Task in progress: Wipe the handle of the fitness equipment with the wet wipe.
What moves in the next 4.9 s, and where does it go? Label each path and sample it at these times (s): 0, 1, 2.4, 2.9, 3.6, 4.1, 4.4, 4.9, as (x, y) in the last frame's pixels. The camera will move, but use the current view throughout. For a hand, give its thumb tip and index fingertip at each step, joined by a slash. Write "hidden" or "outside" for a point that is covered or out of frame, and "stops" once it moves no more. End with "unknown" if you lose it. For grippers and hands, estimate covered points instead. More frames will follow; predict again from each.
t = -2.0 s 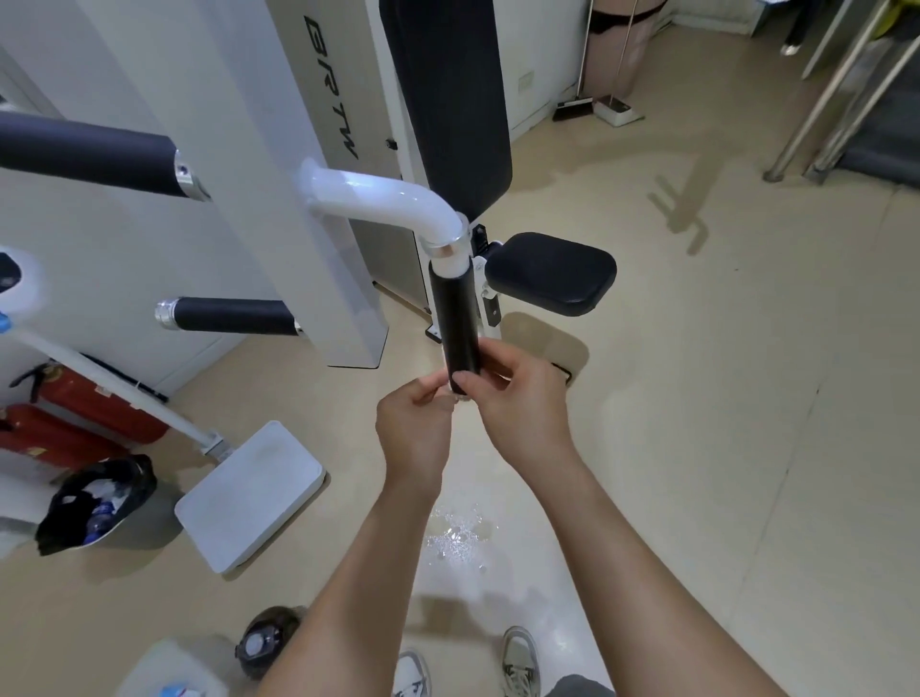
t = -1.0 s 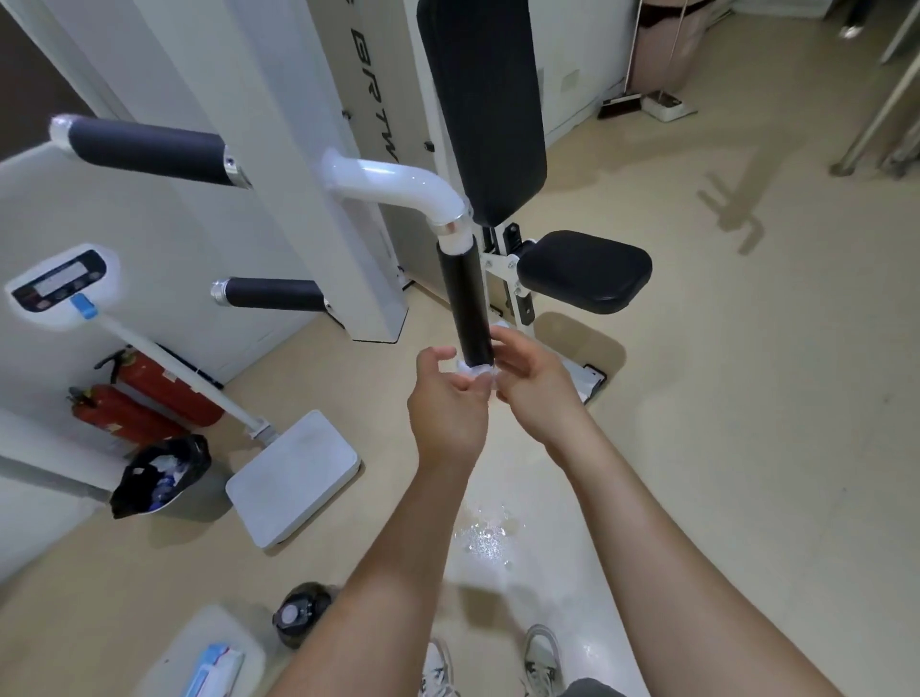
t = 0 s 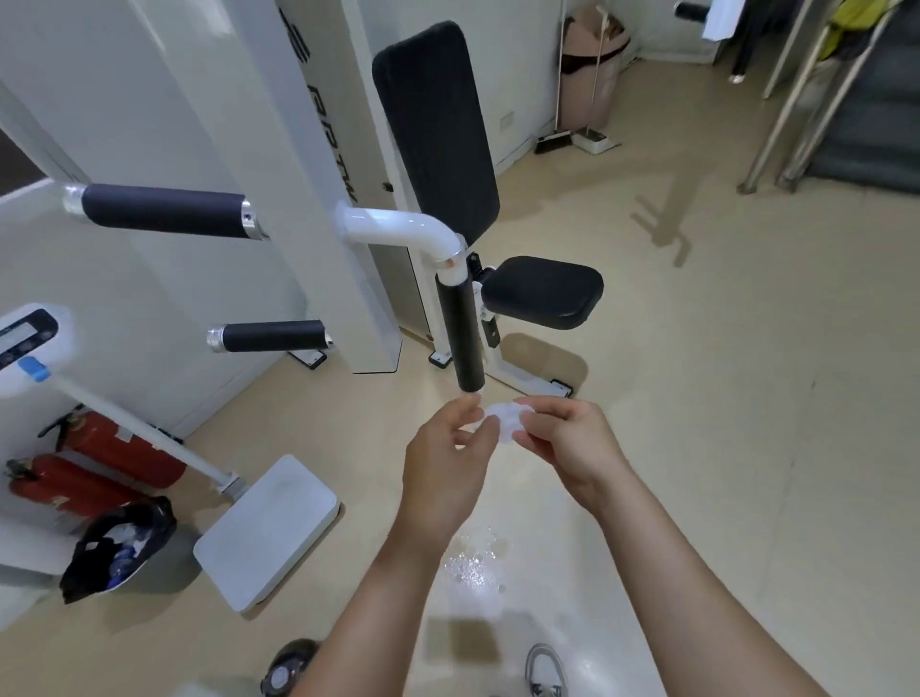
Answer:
white wet wipe: (505, 421) outside (853, 21) outside (816, 2) outside outside outside
left hand: (491, 412)/(482, 387) outside (849, 20)/(853, 17) outside outside outside outside outside
right hand: (522, 416)/(513, 410) outside/(887, 267) (863, 13)/(853, 20) outside (802, 9)/(803, 2) outside outside outside

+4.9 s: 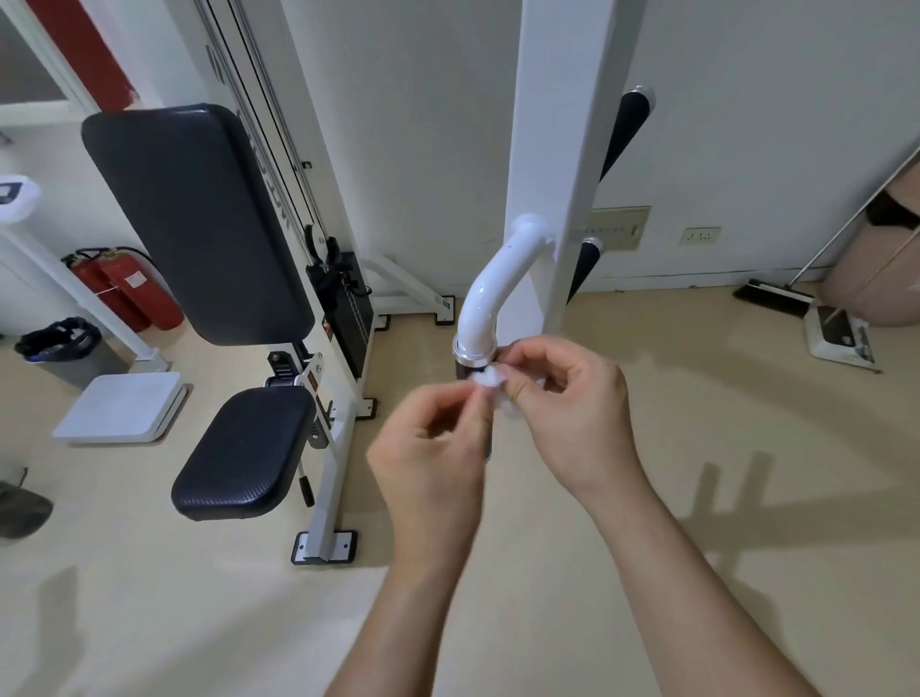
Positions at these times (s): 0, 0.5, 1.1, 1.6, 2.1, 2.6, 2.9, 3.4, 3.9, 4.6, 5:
white wet wipe: (494, 384) (511, 396) (504, 405) (480, 370) (478, 373) (472, 403) (477, 408) (483, 399) (483, 394) (505, 412) (495, 415)
left hand: (481, 382)/(483, 384) (485, 383)/(484, 378) (486, 376)/(482, 356) (466, 374)/(484, 358) (481, 379)/(486, 362) (487, 399)/(479, 374) (489, 400)/(483, 375) (494, 392)/(492, 392) (508, 386)/(475, 380) (482, 397)/(489, 396) (477, 419)/(492, 414)
right hand: (493, 370)/(496, 374) (516, 380)/(525, 370) (503, 405)/(508, 420) (496, 392)/(491, 383) (517, 378)/(519, 349) (497, 374)/(478, 353) (499, 372)/(483, 346) (510, 378)/(484, 345) (505, 388)/(493, 341) (540, 402)/(530, 394) (483, 417)/(493, 408)

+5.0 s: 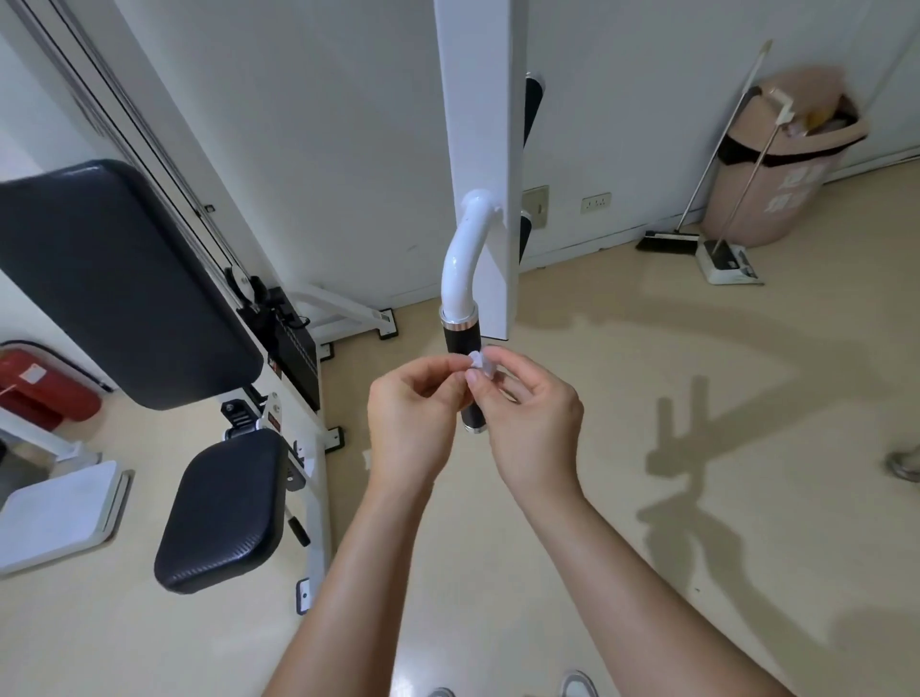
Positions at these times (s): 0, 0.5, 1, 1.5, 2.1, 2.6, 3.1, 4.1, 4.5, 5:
white wet wipe: (480, 365) (466, 390) (461, 368) (471, 388) (502, 413) (498, 400) (499, 396) (501, 420) (511, 427) (494, 435)
left hand: (465, 375)/(477, 366) (438, 331)/(452, 308) (446, 334)/(465, 317) (441, 399)/(453, 399) (498, 403)/(505, 407) (512, 396)/(500, 398) (525, 387)/(498, 400) (513, 420)/(494, 434) (517, 422)/(504, 435) (485, 429)/(490, 446)
right hand: (470, 370)/(478, 357) (472, 387)/(469, 378) (472, 378)/(465, 369) (485, 394)/(476, 392) (505, 374)/(514, 351) (495, 373)/(501, 348) (502, 434)/(498, 390) (525, 422)/(517, 406) (513, 430)/(511, 418) (510, 440)/(496, 417)

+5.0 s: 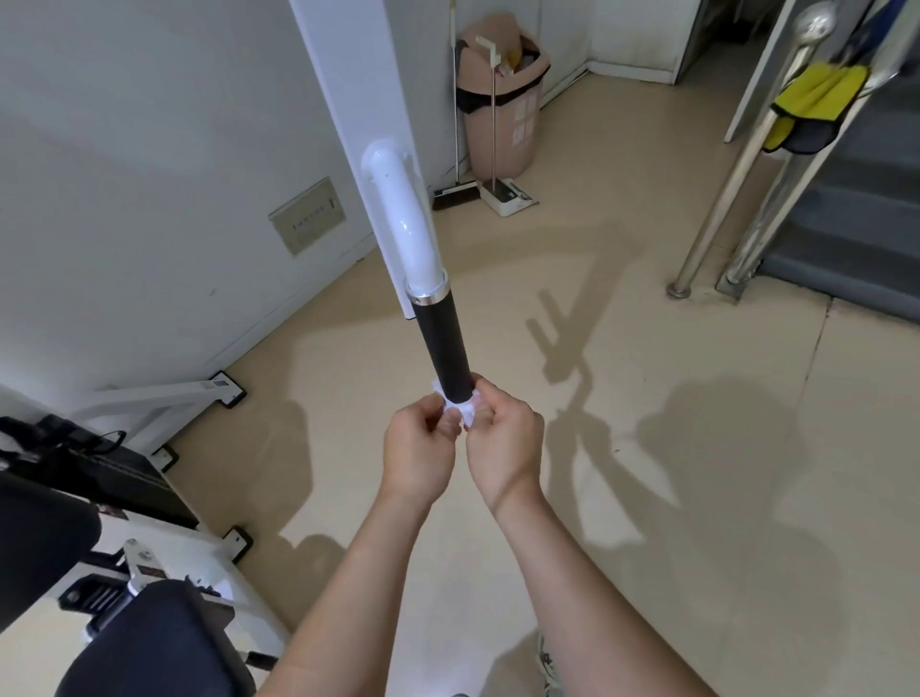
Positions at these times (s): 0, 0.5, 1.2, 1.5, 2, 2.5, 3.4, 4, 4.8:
white wet wipe: (461, 410) (467, 408) (440, 398) (442, 395) (504, 302) (639, 228) (418, 30) (362, 82) (352, 81)
left hand: (448, 409)/(463, 422) (438, 429)/(426, 392) (394, 427)/(405, 369) (406, 422)/(419, 353) (497, 313)/(512, 310) (613, 255)/(637, 226) (417, 86)/(347, 8) (438, 188)/(350, 141) (400, 189)/(364, 156)
right hand: (483, 403)/(455, 391) (475, 417)/(455, 402) (443, 400)/(418, 396) (446, 389)/(434, 406) (487, 290)/(493, 304) (628, 203)/(622, 216) (416, 39)/(400, 16) (354, 53)/(340, 70) (351, 56)/(329, 64)

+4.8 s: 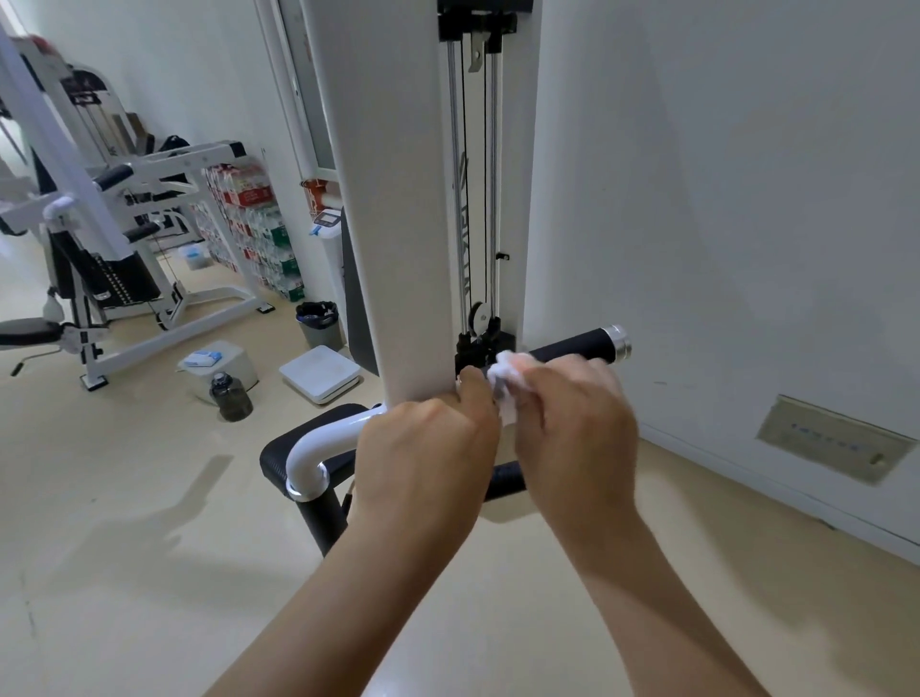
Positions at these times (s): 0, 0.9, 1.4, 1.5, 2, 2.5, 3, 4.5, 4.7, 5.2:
white wet wipe: (503, 382) (529, 371) (511, 357) (552, 355) (554, 332) (553, 356) (598, 347) (603, 330) (613, 334) (584, 350)
left hand: (446, 467)/(443, 420) (485, 374)/(468, 367) (484, 375)/(480, 361) (482, 375)/(478, 358) (458, 417)/(467, 399) (476, 416)/(486, 392) (472, 402)/(485, 364) (510, 372)/(523, 349) (510, 353)/(531, 327) (487, 377)/(520, 337)
right hand: (523, 370)/(516, 358) (547, 354)/(542, 336) (526, 357)/(516, 346) (566, 343)/(557, 330) (552, 349)/(555, 345) (566, 368)/(552, 348) (605, 361)/(600, 350) (606, 346)/(598, 328) (608, 339)/(617, 330) (576, 363)/(589, 351)

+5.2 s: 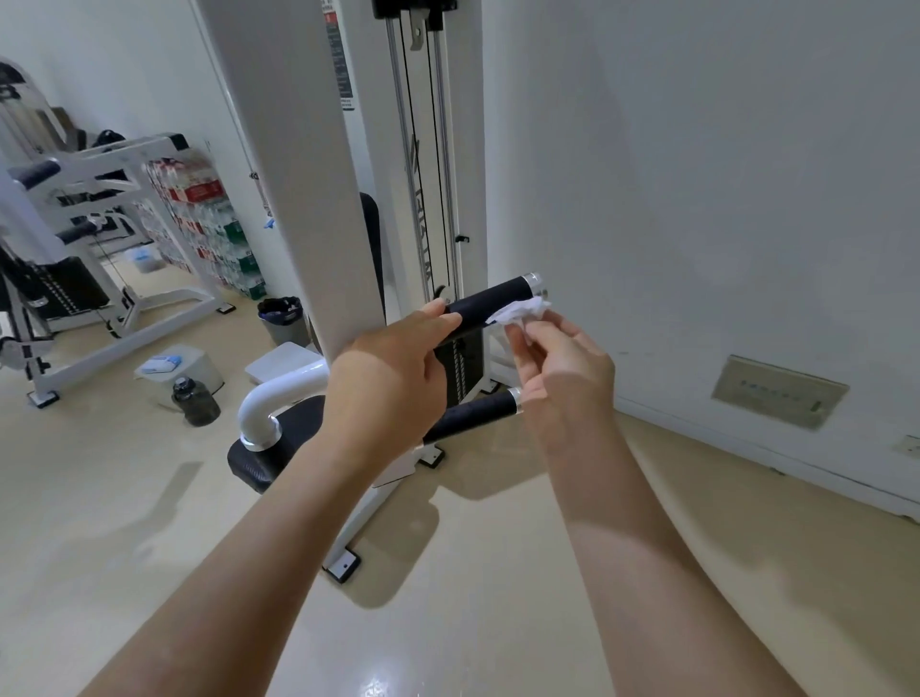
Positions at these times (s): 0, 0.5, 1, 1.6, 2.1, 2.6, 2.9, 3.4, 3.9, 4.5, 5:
white wet wipe: (519, 312) (515, 336) (488, 344) (459, 352) (436, 359) (464, 351) (519, 342) (455, 466) (430, 444) (460, 426) (475, 413)
left hand: (426, 343)/(455, 303) (427, 378)/(448, 334) (386, 398)/(408, 341) (381, 411)/(407, 349) (371, 435)/(415, 374) (374, 416)/(399, 375) (372, 419)/(403, 378) (410, 510)/(429, 438) (395, 534)/(408, 509) (411, 473)/(426, 408) (406, 486)/(408, 418)
right hand: (512, 325)/(523, 313) (509, 342)/(515, 326) (490, 344)/(491, 328) (412, 370)/(406, 365) (430, 362)/(430, 351) (461, 354)/(465, 340) (536, 346)/(537, 340) (457, 462)/(452, 451) (430, 451)/(431, 451) (459, 431)/(453, 425) (478, 414)/(468, 414)

